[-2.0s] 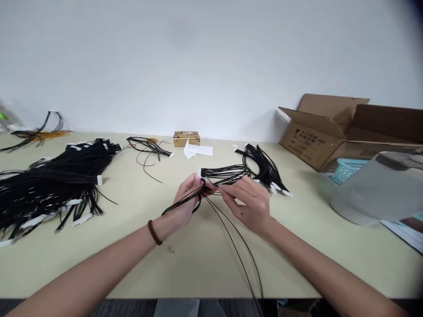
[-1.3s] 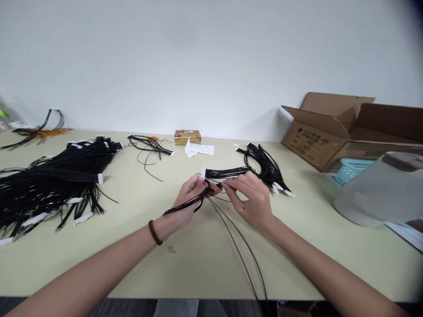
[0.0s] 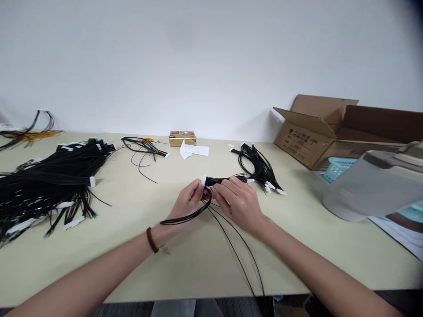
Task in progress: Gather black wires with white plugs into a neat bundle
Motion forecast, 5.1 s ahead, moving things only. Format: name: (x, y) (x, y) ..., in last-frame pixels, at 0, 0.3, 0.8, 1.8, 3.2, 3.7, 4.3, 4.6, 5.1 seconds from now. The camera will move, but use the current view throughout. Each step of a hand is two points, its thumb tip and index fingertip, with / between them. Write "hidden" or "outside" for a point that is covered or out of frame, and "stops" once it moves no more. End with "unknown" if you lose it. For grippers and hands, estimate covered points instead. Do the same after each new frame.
black wire harness with white plugs: (210, 188) (210, 188) (207, 179) (200, 179) (204, 184) (206, 185) (206, 186) (206, 185) (210, 191)
left hand: (207, 183)/(204, 195) (207, 183)/(204, 196) (199, 181)/(201, 184) (197, 178)/(194, 178) (197, 177)/(203, 188) (199, 178)/(207, 190) (198, 178)/(207, 191) (198, 179)/(206, 190) (207, 185)/(213, 196)
right hand: (216, 191)/(217, 197) (216, 191)/(216, 197) (242, 167)/(247, 161) (211, 200)/(205, 202) (224, 190)/(217, 191) (226, 189)/(219, 190) (226, 188)/(220, 189) (226, 189)/(219, 191) (222, 192)/(218, 194)

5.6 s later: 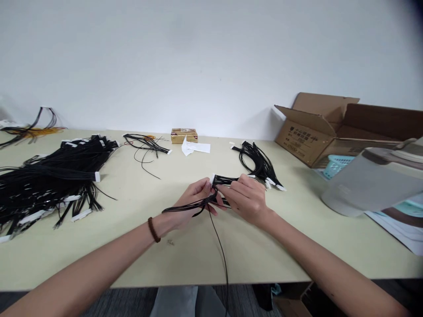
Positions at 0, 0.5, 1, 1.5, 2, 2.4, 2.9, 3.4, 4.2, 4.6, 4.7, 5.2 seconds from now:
black wire harness with white plugs: (215, 188) (217, 190) (203, 176) (196, 172) (203, 177) (204, 178) (203, 178) (205, 179) (211, 185) (213, 186) (212, 185) (207, 188)
left hand: (217, 182)/(218, 194) (219, 184)/(220, 196) (201, 173)/(202, 176) (194, 168)/(195, 174) (198, 170)/(201, 180) (200, 171)/(206, 181) (199, 170)/(204, 181) (201, 172)/(203, 183) (209, 178)/(211, 190) (212, 180)/(213, 192) (212, 180)/(212, 192) (203, 174)/(206, 183)
right hand: (225, 188)/(219, 191) (226, 190)/(221, 194) (215, 194)/(204, 193) (221, 188)/(210, 186) (243, 168)/(239, 165) (221, 186)/(220, 190) (219, 187)/(217, 192) (218, 186)/(217, 191) (219, 187)/(218, 189) (222, 186)/(219, 191) (220, 187)/(218, 190) (214, 192)/(211, 188)

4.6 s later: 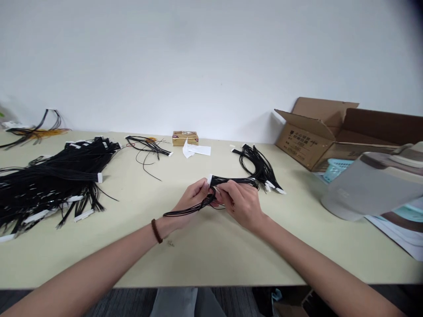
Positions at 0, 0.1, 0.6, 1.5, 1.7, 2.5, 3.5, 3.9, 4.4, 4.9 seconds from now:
black wire harness with white plugs: (213, 188) (211, 187) (207, 190) (264, 139) (260, 156) (251, 157) (260, 159) stops
black wire harness with white plugs: (67, 176) (67, 176) (67, 176) (67, 176) (67, 176) (67, 176) (42, 185) outside outside (111, 167)
left hand: (212, 182)/(212, 194) (212, 182)/(212, 194) (203, 177)/(206, 185) (206, 193)/(214, 176) (206, 194)/(214, 180) (157, 169)/(153, 164) (77, 183)/(83, 178) outside unknown
right hand: (221, 189)/(218, 193) (220, 189)/(218, 192) (213, 194)/(211, 190) (285, 146)/(285, 143) (271, 157)/(269, 154) (251, 164)/(249, 168) (236, 175)/(236, 178) (234, 178)/(233, 182) (233, 179)/(232, 183) (231, 177)/(226, 176)

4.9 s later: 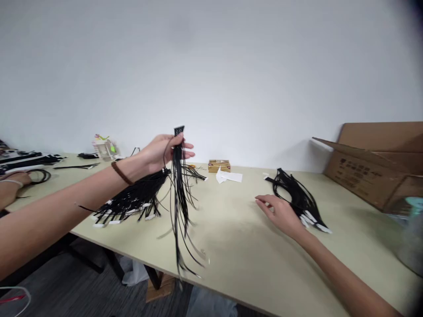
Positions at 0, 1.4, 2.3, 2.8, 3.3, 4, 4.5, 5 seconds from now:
black wire harness with white plugs: (178, 185) (239, 244) (239, 242) (239, 242) (240, 245) (239, 248) stops
left hand: (185, 135)/(188, 144) (243, 207)/(243, 210) (247, 214)/(249, 213) (242, 206)/(244, 208) (242, 206)/(242, 209) (240, 208)/(240, 211) (240, 211)/(238, 210) (242, 216)/(239, 210)
right hand: (259, 202)/(255, 202) (245, 206)/(248, 214) (245, 208)/(251, 207) (246, 207)/(245, 209) (245, 209)/(246, 213) (244, 210)/(244, 217) (243, 210)/(242, 215) (245, 216)/(245, 215)

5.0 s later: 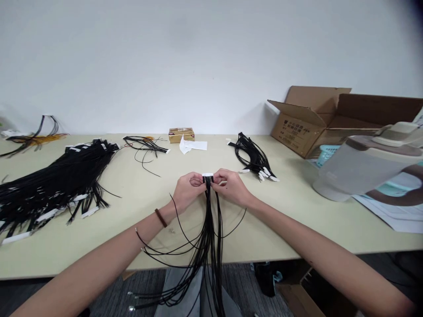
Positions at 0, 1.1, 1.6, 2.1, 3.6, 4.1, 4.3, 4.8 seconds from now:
black wire harness with white plugs: (210, 223) (211, 213) (184, 193) (189, 190) (230, 190) (222, 205) stops
left hand: (209, 186)/(205, 181) (217, 190)/(217, 186) (191, 157)/(187, 164) (185, 157)/(181, 167) (248, 247)/(237, 267) (201, 296)/(211, 258) unknown
right hand: (212, 185)/(212, 184) (210, 176)/(223, 181) (220, 197)/(213, 167) (304, 181)/(273, 203) (225, 149)/(223, 155) (214, 162)/(212, 167) (214, 162)/(212, 167) (215, 161)/(216, 169)

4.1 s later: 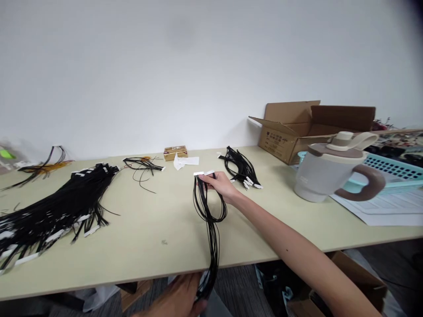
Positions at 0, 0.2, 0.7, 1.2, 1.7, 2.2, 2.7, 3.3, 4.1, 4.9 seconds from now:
black wire harness with white plugs: (210, 214) (209, 214) (210, 212) (204, 215) (202, 217) (202, 218) (199, 222) (193, 218) (198, 209) (193, 203)
right hand: (198, 176)/(199, 181) (199, 176)/(199, 181) (198, 175)/(202, 182) (194, 181)/(203, 189) (195, 183)/(203, 192) (193, 185)/(199, 193) (193, 184)/(202, 202) (195, 200)/(200, 203) (209, 169)/(208, 166) (196, 190)/(189, 186)

